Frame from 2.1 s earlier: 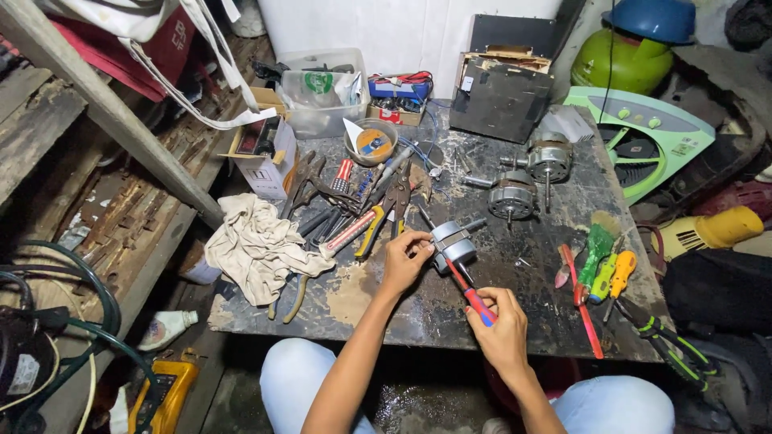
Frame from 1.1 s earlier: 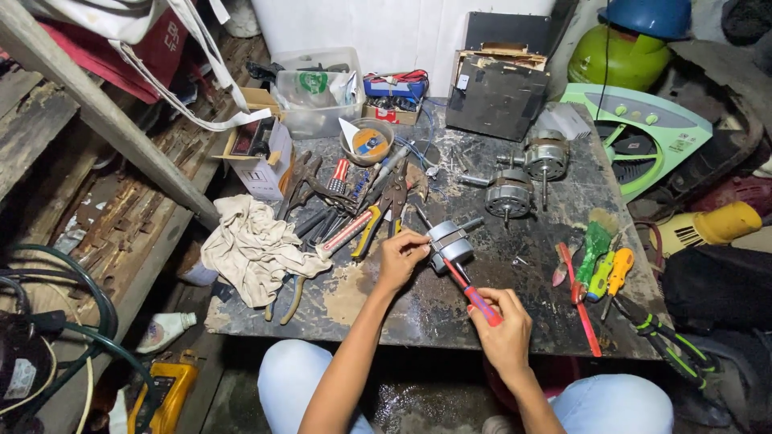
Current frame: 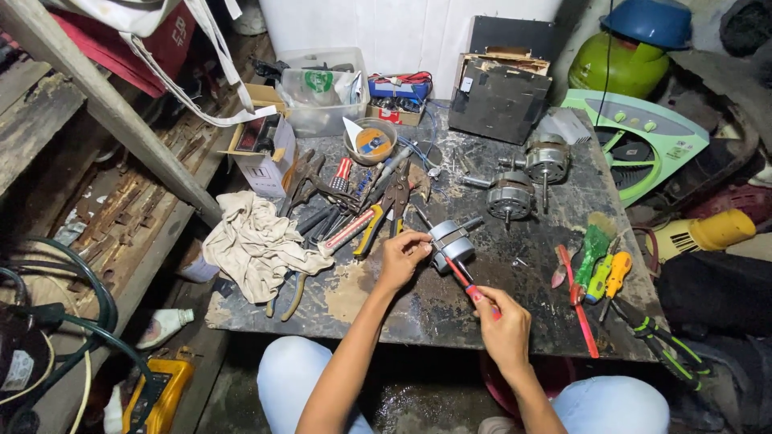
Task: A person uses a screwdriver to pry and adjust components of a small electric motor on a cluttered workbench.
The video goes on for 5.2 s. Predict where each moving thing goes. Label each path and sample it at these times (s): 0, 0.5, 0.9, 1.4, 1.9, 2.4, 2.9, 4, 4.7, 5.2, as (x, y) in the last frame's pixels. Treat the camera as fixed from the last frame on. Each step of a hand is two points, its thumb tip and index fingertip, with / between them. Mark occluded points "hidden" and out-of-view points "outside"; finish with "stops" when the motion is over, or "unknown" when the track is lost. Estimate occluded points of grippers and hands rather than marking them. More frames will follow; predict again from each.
red and blue screwdriver: (472, 292) (474, 287) (471, 289) (471, 286) (471, 290) (472, 283) (478, 273) (474, 280) (476, 282) (477, 287)
right hand: (480, 301)/(478, 290) (479, 297)/(478, 291) (478, 298)/(479, 289) (478, 294)/(473, 293) (479, 288)/(474, 289) (474, 289)/(475, 280) (481, 282)/(482, 271) (481, 288)/(478, 278) (478, 286)/(481, 275) (484, 279)/(474, 276)

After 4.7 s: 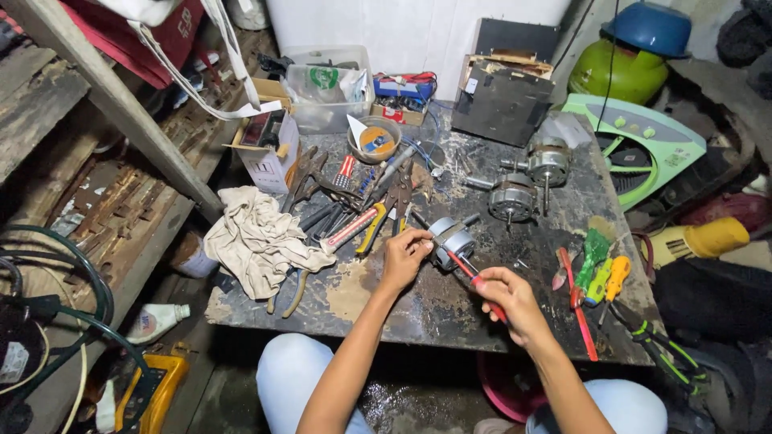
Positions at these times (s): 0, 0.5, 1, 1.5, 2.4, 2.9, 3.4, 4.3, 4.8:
right hand: (480, 286)/(482, 275) (485, 279)/(475, 277) (485, 311)/(485, 282) (503, 296)/(499, 278) (510, 296)/(517, 283) (514, 305)/(517, 291) (518, 301)/(519, 284) (522, 290)/(509, 292) (514, 298)/(509, 287)

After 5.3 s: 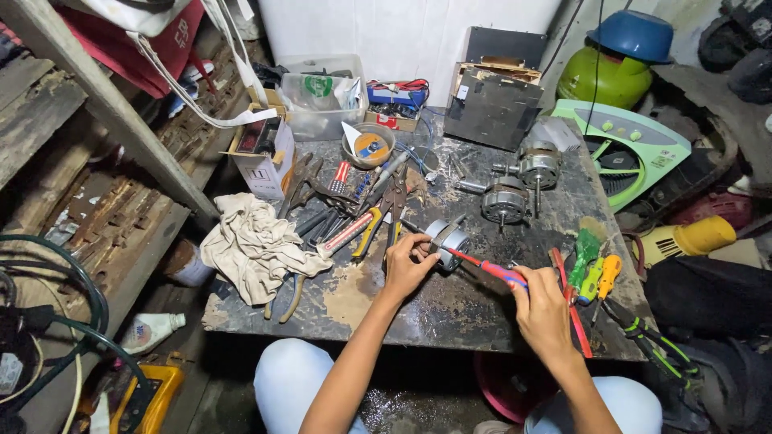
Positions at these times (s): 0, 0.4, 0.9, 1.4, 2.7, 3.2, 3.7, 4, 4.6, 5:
silver electric fan motor: (446, 245) (446, 245) (446, 245) (446, 246) (448, 245) (441, 241) (426, 224) (435, 241) (436, 251) (449, 261)
red and blue screwdriver: (487, 266) (484, 274) (485, 270) (480, 280) (483, 288) (530, 262) (550, 246) (538, 248) (503, 256) (535, 266)
left hand: (435, 256)/(430, 240) (435, 254)/(430, 240) (439, 252)/(429, 239) (453, 271)/(429, 236) (452, 271)/(429, 229) (447, 262)/(424, 238) (420, 240)/(394, 224) (438, 263)/(415, 240) (446, 253)/(426, 223) (452, 262)/(432, 239)
right hand: (514, 284)/(517, 269) (500, 294)/(511, 275) (499, 288)/(502, 273) (491, 295)/(493, 283) (500, 290)/(488, 294) (546, 261)/(542, 268) (556, 254)/(553, 245) (530, 260)/(530, 257) (510, 266)/(513, 263) (536, 278)/(541, 272)

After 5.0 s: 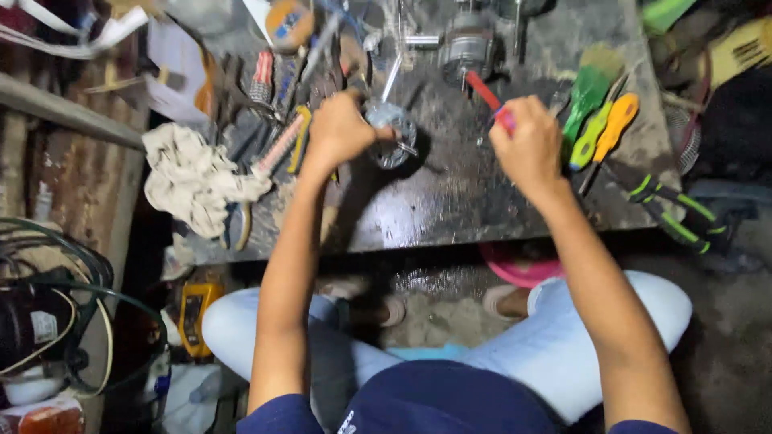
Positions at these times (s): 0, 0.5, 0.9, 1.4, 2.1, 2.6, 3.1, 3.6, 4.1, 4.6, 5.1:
silver electric fan motor: (388, 133) (381, 106) (379, 119) (394, 137) (390, 151) (393, 156) (393, 143) (415, 149) (404, 143) (386, 147) (387, 148)
red and blue screwdriver: (499, 111) (503, 90) (469, 108) (440, 124) (433, 148) (428, 147) (418, 140) (417, 144) (416, 148) stops
small metal screw: (472, 111) (467, 112) (436, 122) hidden hidden hidden hidden hidden hidden hidden hidden
small metal nut: hidden hidden hidden hidden (464, 106) (464, 106) (464, 106) (435, 107) (404, 109) (372, 111) hidden
left hand: (389, 135)/(364, 109) (367, 132)/(360, 78) (384, 142)/(355, 104) (412, 167)/(370, 123) (403, 182)/(368, 145) (404, 186)/(372, 150) (361, 184)/(330, 159) (489, 97)/(485, 95) (485, 78)/(481, 80) (365, 112)/(370, 108) (384, 135)/(382, 133)
right hand: (501, 126)/(507, 117) (475, 109)/(482, 100) (445, 127)/(451, 119) (422, 141)/(426, 134) (419, 155)/(417, 151) (414, 151)/(409, 137) (410, 147)/(402, 125) (421, 153)/(415, 142) (423, 155)/(425, 150) (402, 157)/(399, 142) (401, 154)/(400, 140)

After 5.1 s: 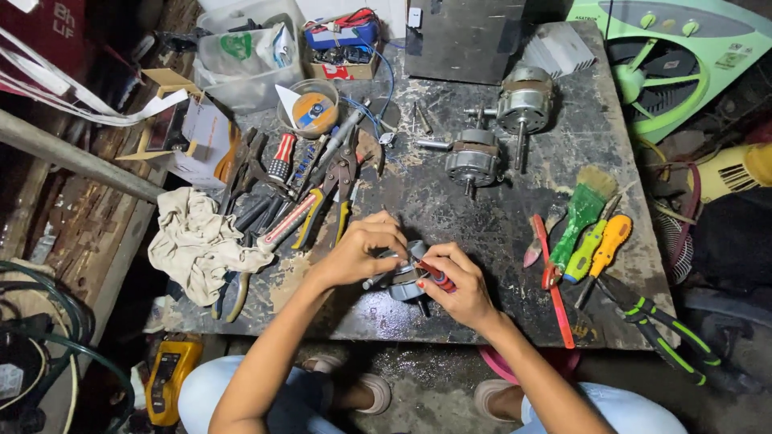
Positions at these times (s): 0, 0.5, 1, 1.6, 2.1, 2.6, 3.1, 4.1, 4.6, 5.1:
silver electric fan motor: (407, 272) (409, 269) (418, 264) (421, 263) (423, 250) (419, 252) (418, 255) (411, 276) (415, 272) (413, 269)
red and blue screwdriver: (438, 277) (440, 275) (428, 284) (439, 278) (457, 230) (458, 235) (456, 239) (444, 260) stops
left hand: (406, 261)/(404, 259) (416, 238)/(419, 234) (454, 222)/(459, 213) (459, 200)/(463, 192) (408, 217)/(409, 207) (422, 233)/(426, 223) (424, 235)/(425, 229) (408, 264)/(411, 260) (411, 256)/(416, 253) (413, 255)/(413, 247)
right hand: (419, 279)/(419, 265) (423, 276)/(425, 261) (424, 276)/(421, 263) (430, 275)/(428, 258) (443, 238)/(440, 225) (439, 244)/(435, 231) (437, 248)/(433, 235) (427, 271)/(426, 254) (429, 267)/(427, 248) (429, 265)/(427, 247)

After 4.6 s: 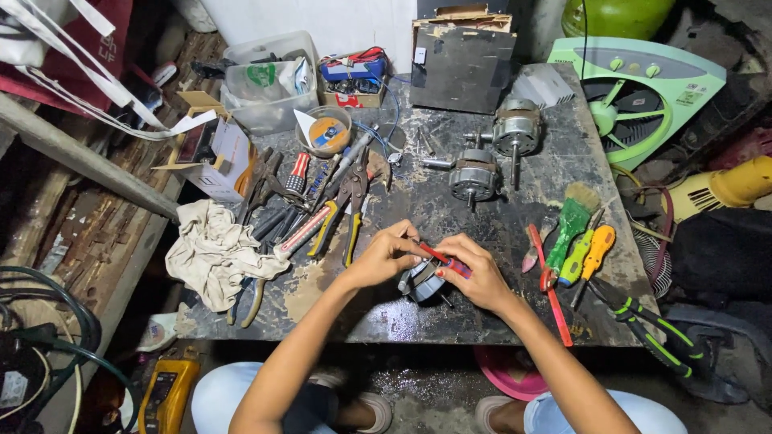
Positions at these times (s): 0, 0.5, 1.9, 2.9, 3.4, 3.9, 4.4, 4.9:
silver electric fan motor: (423, 276) (421, 274) (415, 262) (415, 259) (414, 253) (420, 216) stops
red and blue screwdriver: (451, 263) (450, 262) (444, 254) (457, 265) (459, 262) (470, 251) (454, 250) (449, 241)
left hand: (420, 262)/(425, 258) (421, 261)/(421, 254) (427, 280)/(426, 246) (410, 246)/(404, 235) (411, 238)/(404, 228) (421, 213)/(414, 198) (418, 217)/(415, 204) (418, 218)/(414, 205)
right hand: (436, 271)/(435, 254) (436, 270)/(435, 253) (434, 260)/(437, 247) (461, 271)/(453, 248) (459, 274)/(450, 253) (469, 261)/(461, 241) (459, 261)/(452, 239) (462, 257)/(449, 238)

